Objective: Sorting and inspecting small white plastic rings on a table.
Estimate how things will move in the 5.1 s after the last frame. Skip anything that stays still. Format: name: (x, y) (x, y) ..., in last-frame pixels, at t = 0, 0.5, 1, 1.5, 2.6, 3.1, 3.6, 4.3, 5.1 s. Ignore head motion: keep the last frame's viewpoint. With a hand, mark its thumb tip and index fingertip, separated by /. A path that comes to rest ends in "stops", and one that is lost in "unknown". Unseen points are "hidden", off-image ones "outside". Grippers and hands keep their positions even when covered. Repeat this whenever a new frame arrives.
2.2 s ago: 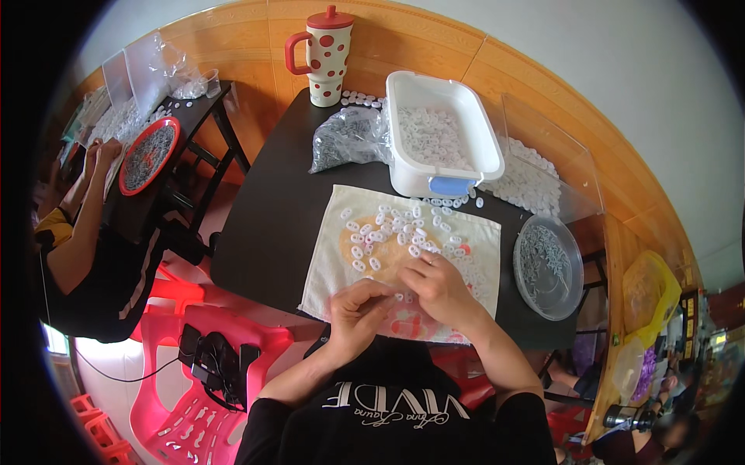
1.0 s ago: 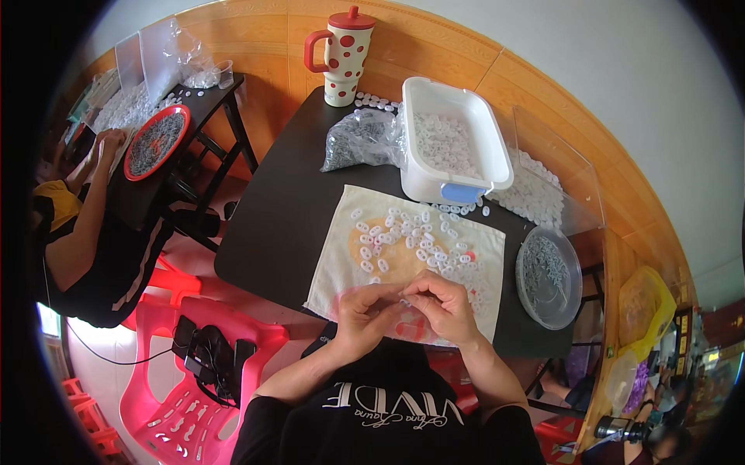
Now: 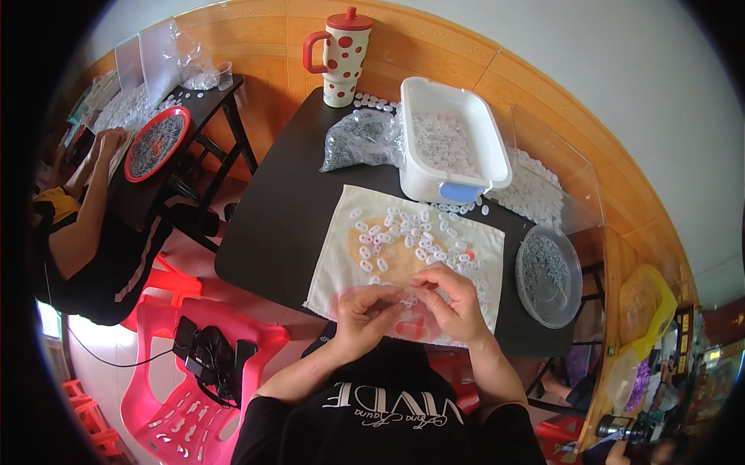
white oval plastic cap: hidden hidden hidden hidden hidden (435, 305) (409, 297) (407, 302) hidden
left hand: (400, 307)/(402, 290) (396, 311)/(397, 291) (398, 310)/(399, 285) (398, 312)/(399, 288) (398, 308)/(400, 298) (399, 312)/(405, 292) (399, 314)/(405, 290) (399, 310)/(408, 294) (385, 317)/(396, 309)
right hand: (421, 288)/(416, 279) (409, 297)/(402, 288) (418, 289)/(418, 273) (413, 302)/(406, 288) (441, 311)/(437, 300) (440, 309)/(441, 303) (418, 299)/(417, 295) (417, 305)/(416, 300) (410, 329)/(408, 323)

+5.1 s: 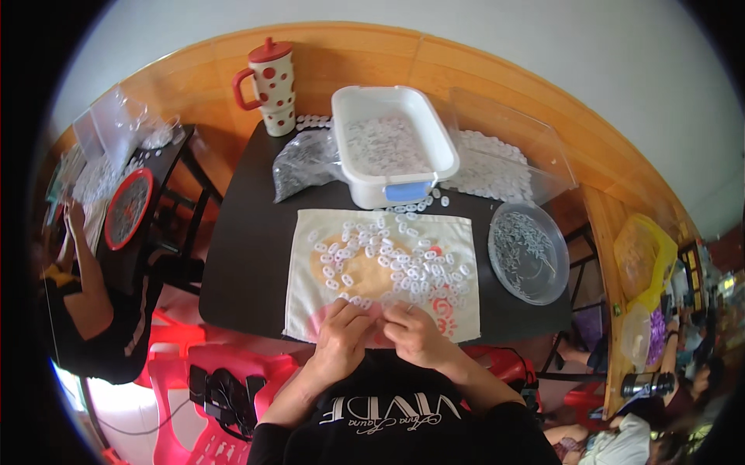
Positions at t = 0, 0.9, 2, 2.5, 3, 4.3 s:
left hand: (365, 329)/(373, 319) (364, 328)/(374, 320) (375, 327)/(377, 323) (383, 314)/(387, 303) (393, 320)/(398, 314) (397, 324)/(400, 297)
right hand: (392, 336)/(388, 331) (391, 331)/(389, 331) (416, 310)/(408, 304) (410, 317)/(407, 310) (441, 310)/(440, 307) (416, 308)/(415, 306)

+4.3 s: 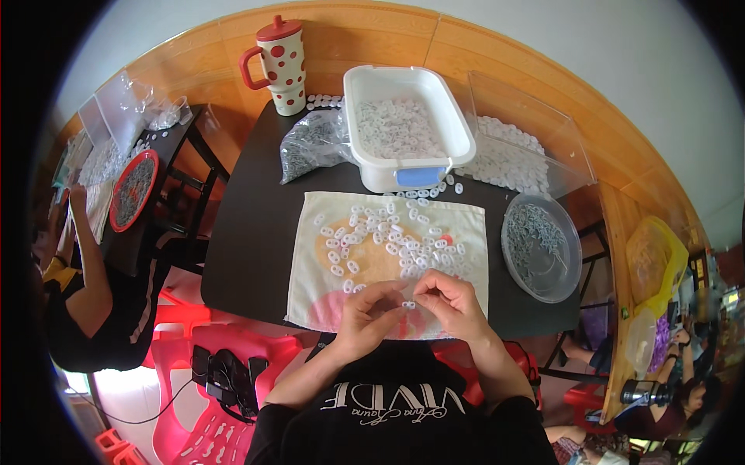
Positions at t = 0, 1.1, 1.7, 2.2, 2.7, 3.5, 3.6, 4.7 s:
small white plastic base piece: (409, 305) (410, 310) (409, 309) (408, 308) (367, 291) (376, 297) (377, 297) (390, 302)
left hand: (400, 314)/(403, 286) (403, 318)/(408, 289) (400, 315)/(402, 289) (399, 317)/(400, 291) (361, 302)/(358, 279) (368, 306)/(369, 285) (368, 306)/(369, 285) (382, 310)/(385, 288)

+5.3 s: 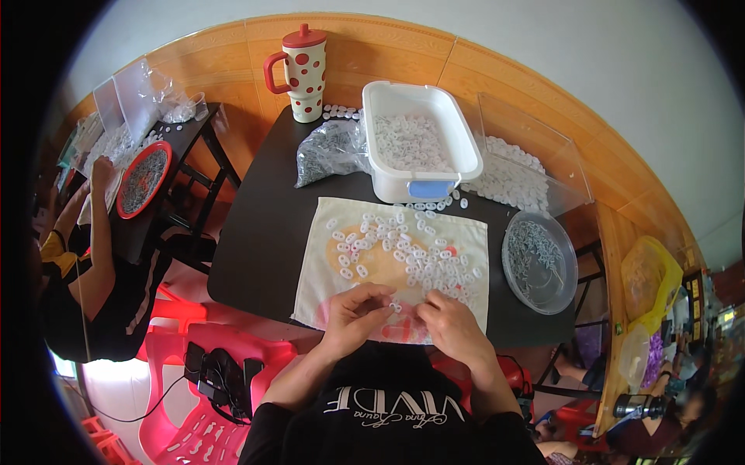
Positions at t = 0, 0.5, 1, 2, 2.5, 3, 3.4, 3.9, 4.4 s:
right hand: (425, 320)/(421, 314) (434, 316)/(423, 312) (428, 318)/(419, 312) (414, 298)/(410, 295) (412, 302)/(409, 298) (412, 305)/(408, 302) (410, 317)/(403, 311) (408, 334)/(409, 331) (407, 340)/(409, 335)

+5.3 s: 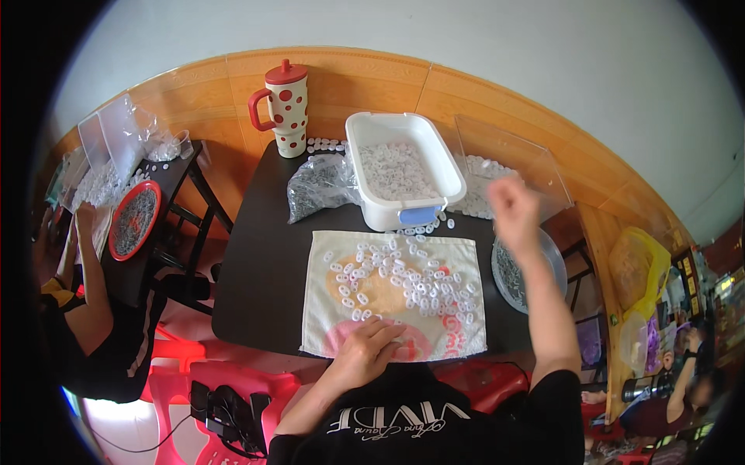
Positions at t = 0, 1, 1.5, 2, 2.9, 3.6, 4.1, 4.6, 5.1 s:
small white plastic base piece: hidden hidden (390, 322) (394, 324) (401, 322) (407, 322) hidden hidden hidden
left hand: (395, 344)/(403, 328) (391, 321)/(397, 309) (386, 325)/(392, 315) (391, 327)/(396, 316) (395, 323)/(401, 315) (397, 325)/(403, 315) (403, 328)/(407, 320) (405, 331)/(407, 325) (399, 323)/(401, 320)
right hand: (492, 193)/(490, 194) (411, 324)/(411, 319) (529, 282)/(528, 281) (518, 284)/(515, 282) (423, 318)/(419, 313) (416, 316)/(415, 307) (418, 323)/(405, 309) (420, 321)/(413, 307) (420, 318)/(413, 306)

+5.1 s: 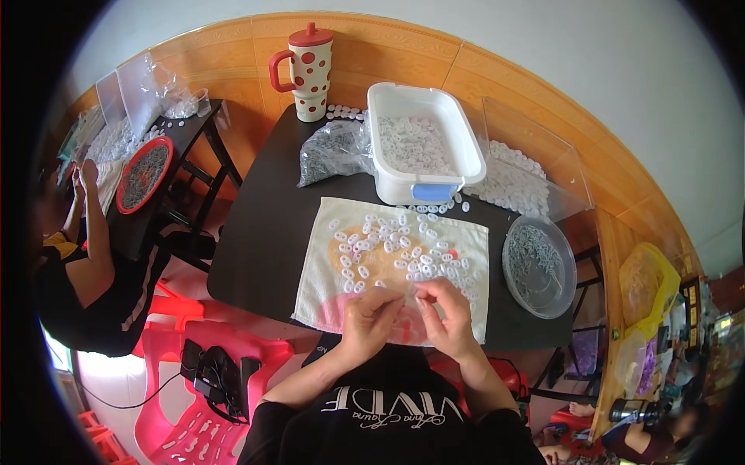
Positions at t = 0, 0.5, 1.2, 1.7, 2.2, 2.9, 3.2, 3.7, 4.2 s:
right hand: (421, 299)/(415, 286) (413, 294)/(416, 283) (412, 300)/(409, 297) (423, 299)/(418, 289) (410, 300)/(407, 295) (440, 301)/(436, 294) (432, 301)/(430, 292) (437, 307)/(433, 304) (421, 294)/(417, 286)

